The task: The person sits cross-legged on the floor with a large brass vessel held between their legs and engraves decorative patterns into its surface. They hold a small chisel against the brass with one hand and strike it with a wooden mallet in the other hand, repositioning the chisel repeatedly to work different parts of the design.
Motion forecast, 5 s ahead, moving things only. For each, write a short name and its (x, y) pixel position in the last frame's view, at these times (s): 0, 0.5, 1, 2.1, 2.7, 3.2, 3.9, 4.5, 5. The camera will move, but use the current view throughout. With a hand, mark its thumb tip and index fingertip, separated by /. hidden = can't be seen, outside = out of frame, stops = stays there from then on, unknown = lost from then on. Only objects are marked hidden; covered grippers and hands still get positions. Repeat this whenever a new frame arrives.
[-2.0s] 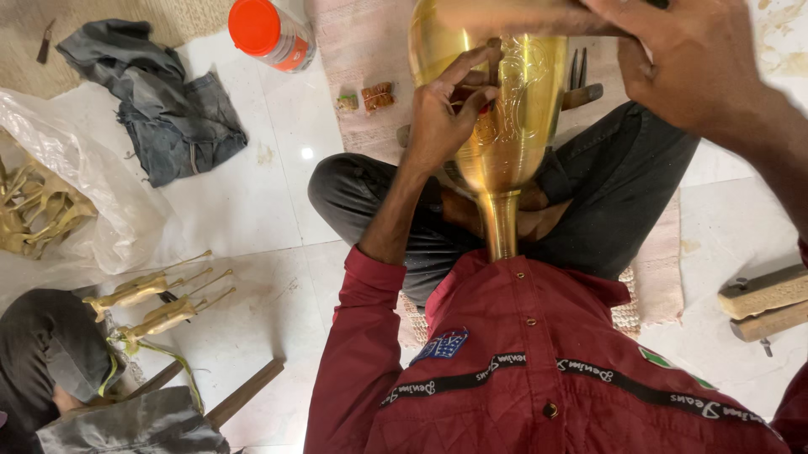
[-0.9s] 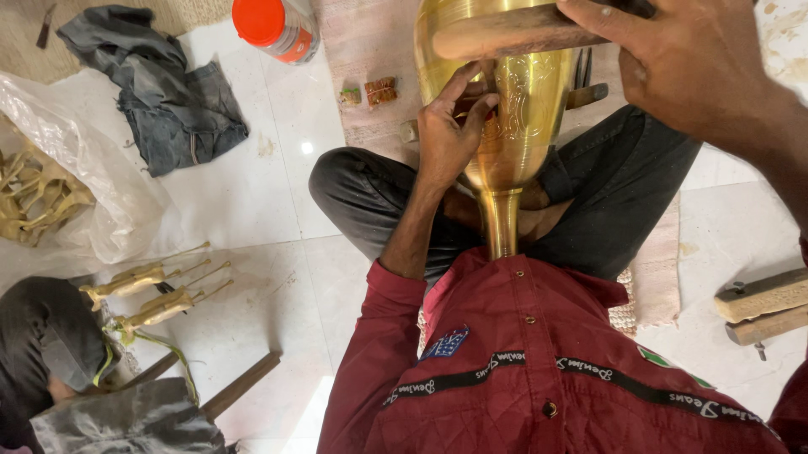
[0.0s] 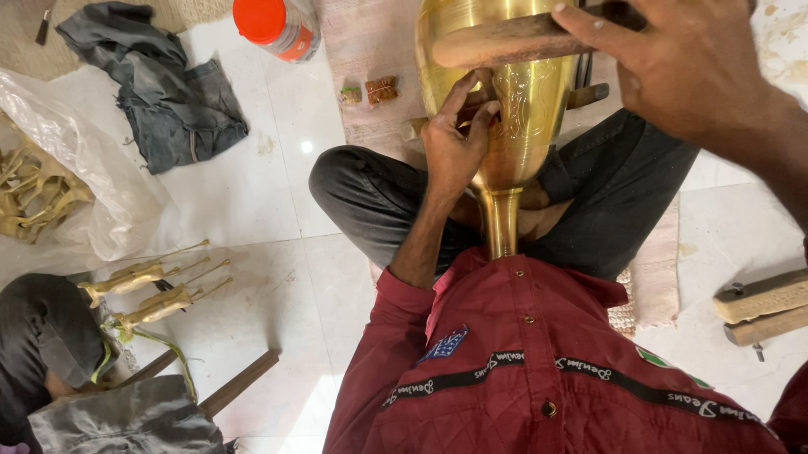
wooden stick mallet: (549, 35) (554, 40) (587, 61) (571, 29) (580, 33) (569, 16) (678, 24) (583, 18) outside
small metal chisel: (487, 90) (486, 94) (480, 71) (507, 75) (496, 75) (501, 68) (484, 75) (467, 59) (467, 58)
left hand: (490, 109)/(476, 71) (492, 111)/(474, 79) (488, 89)/(477, 49) (497, 92)/(512, 51) (496, 93)/(496, 53) (495, 91)/(501, 51) (487, 86)/(494, 57) (480, 76)/(453, 30) (481, 75)/(457, 33)
right hand: (626, 45)/(570, 16) (627, 46)/(578, 28) (642, 91)/(623, 49) (631, 57)/(599, 21) (641, 67)/(617, 25) (639, 50)/(595, 4) (653, 59)/(675, 5) (656, 36)/(617, 4) (619, 31)/(624, 23)

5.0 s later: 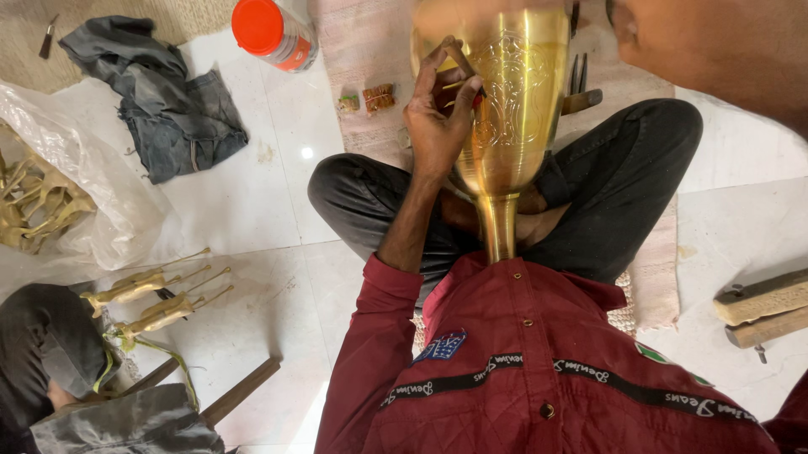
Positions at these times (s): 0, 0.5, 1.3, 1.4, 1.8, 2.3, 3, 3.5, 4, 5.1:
wooden stick mallet: (530, 4) (577, 9) (601, 106) (642, 115) (602, 106) (648, 62) (568, 25) (488, 11) (492, 6) (571, 20)
small metal chisel: (463, 66) (486, 56) (526, 92) (529, 96) (521, 85) (518, 74) (451, 72) (455, 71) (470, 58) (488, 63)
left hand: (477, 82)/(452, 41) (495, 73)/(486, 18) (502, 98)/(534, 75) (493, 98)/(534, 77) (500, 96)/(533, 67) (500, 84)/(529, 55) (463, 79)/(436, 43) (465, 82)/(432, 49) (478, 78)/(462, 34) (486, 79)/(484, 35)
right hand: (612, 37)/(617, 30) (656, 40)/(633, 4) (626, 157)/(634, 110) (628, 159)/(672, 123) (622, 157)/(632, 113) (653, 116)/(682, 61) (644, 21)/(586, 2) (608, 19)/(605, 15) (619, 17)/(627, 12) (668, 49)/(643, 18)

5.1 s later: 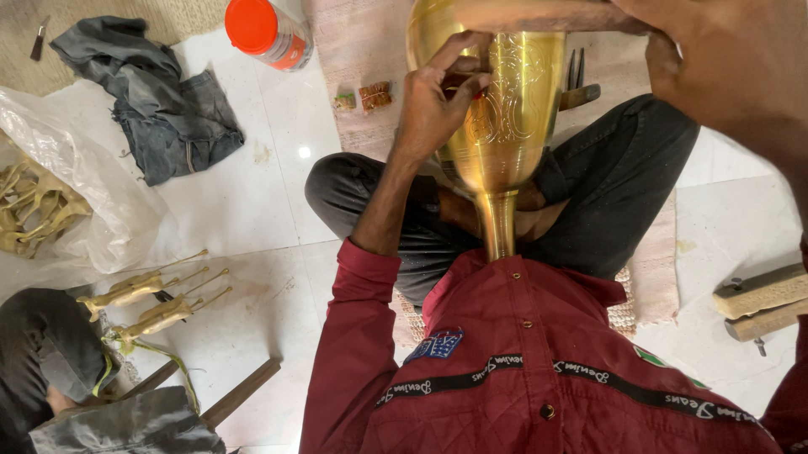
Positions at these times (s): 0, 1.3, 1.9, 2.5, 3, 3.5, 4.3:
wooden stick mallet: (568, 15) (611, 31) (574, 18) (587, 40) (621, 41) (591, 46) (597, 103)
small metal chisel: (485, 59) (502, 65) (477, 66) (491, 73) (483, 73) (497, 75) (506, 81)
left hand: (482, 76)/(480, 31) (489, 86)/(511, 47) (480, 85)/(473, 46) (486, 92)/(490, 47) (479, 92)/(483, 53) (489, 98)/(501, 62) (487, 94)/(512, 53)
right hand: (666, 43)/(640, 12) (665, 77)/(655, 32) (661, 45)/(630, 11) (668, 66)/(639, 29) (667, 87)/(664, 40) (659, 89)/(648, 43) (628, 160)/(624, 110)

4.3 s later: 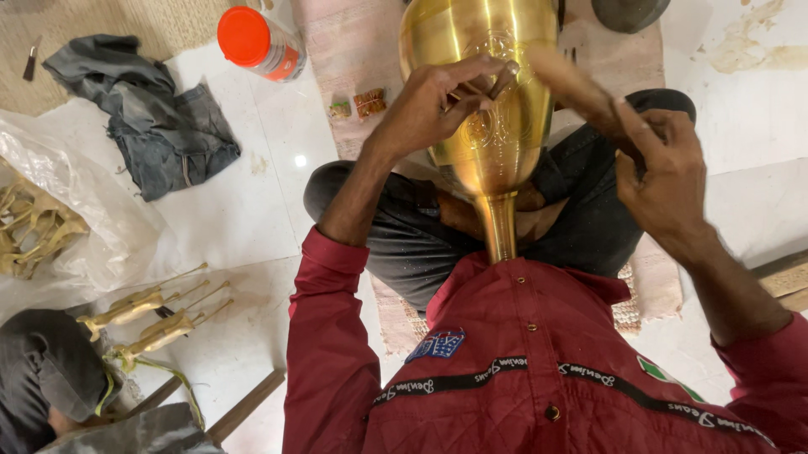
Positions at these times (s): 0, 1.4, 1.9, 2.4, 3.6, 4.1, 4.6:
wooden stick mallet: (591, 101) (596, 134) (589, 90) (624, 79) (635, 138) (591, 88) (584, 31)
small metal chisel: (500, 83) (514, 120) (490, 86) (506, 95) (511, 120) (464, 72) (469, 74)
left hand: (481, 97)/(505, 55) (488, 117)/(523, 109) (481, 105)/(492, 65) (489, 108)/(513, 74) (485, 116)/(518, 106) (470, 94)/(460, 55) (472, 95)/(469, 60)
right hand: (624, 156)/(618, 107) (626, 178)/(635, 144) (629, 143)/(623, 99) (636, 132)/(655, 82) (628, 169)/(635, 132) (640, 135)/(631, 87) (664, 47)/(631, 20)

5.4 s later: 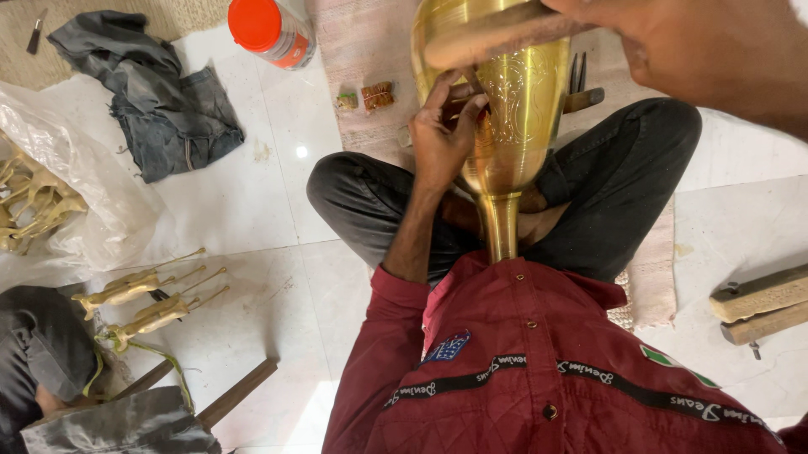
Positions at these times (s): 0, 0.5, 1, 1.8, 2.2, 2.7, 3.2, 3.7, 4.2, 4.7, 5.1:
wooden stick mallet: (530, 25) (516, 37) (530, 32) (549, 26) (668, 32) (614, 101) (595, 83) (633, 11) (607, 2) (573, 8) (566, 24)
small metal chisel: (475, 84) (460, 107) (454, 109) (481, 76) (506, 66) (533, 95) (487, 62) (487, 57) (488, 58) (468, 63) (473, 83)
left hand: (481, 99)/(470, 65) (473, 113)/(444, 95) (472, 114)/(443, 100) (487, 93)/(473, 57) (496, 92)/(503, 49) (503, 96)/(549, 77) (491, 80)/(488, 37) (492, 78)/(482, 26) (493, 80)/(480, 30) (477, 79)/(463, 38) (483, 101)/(463, 60)
right hand: (627, 37)/(577, 1) (565, 37)/(526, 10) unknown

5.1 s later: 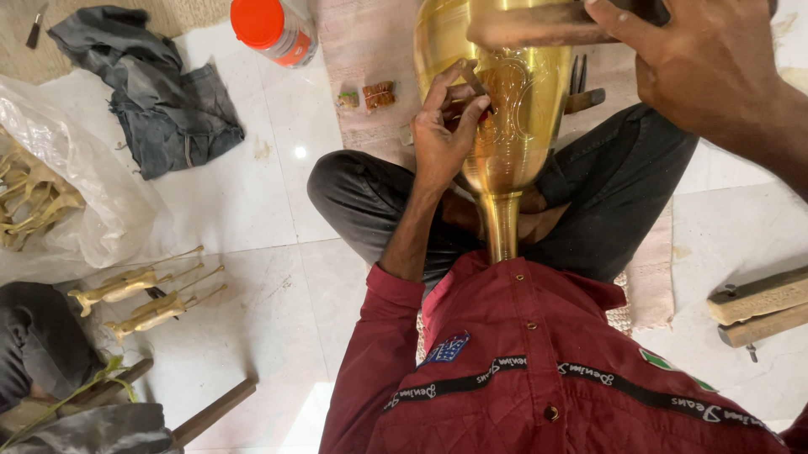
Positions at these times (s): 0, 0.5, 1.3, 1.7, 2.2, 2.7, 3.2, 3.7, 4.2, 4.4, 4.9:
wooden stick mallet: (568, 25) (514, 27) (495, 51) (522, 16) (583, 26) (602, 35) (660, 37) (613, 39) (656, 34) (654, 30) (592, 64)
small metal chisel: (475, 83) (471, 87) (462, 105) (484, 95) (476, 94) (502, 83) (510, 82) (514, 84) (511, 87) (501, 89) (429, 101)
left hand: (484, 102)/(464, 61) (483, 104)/(460, 69) (480, 114)/(446, 95) (494, 109)/(474, 75) (485, 108)/(462, 74) (498, 102)/(497, 57) (502, 102)/(512, 60) (505, 105)/(514, 61) (503, 110)/(512, 70) (499, 113)/(497, 72) (442, 108)/(424, 90)
right hand: (658, 36)/(611, 22) (616, 35)/outside (545, 57)/(507, 33) (627, 44)/(585, 11) (655, 44)/(621, 21) (664, 65)/(634, 20) (684, 77)/(680, 21) (679, 74)/(664, 27) (662, 69)/(648, 17) (658, 70)/(636, 21) (657, 105)/(633, 60)

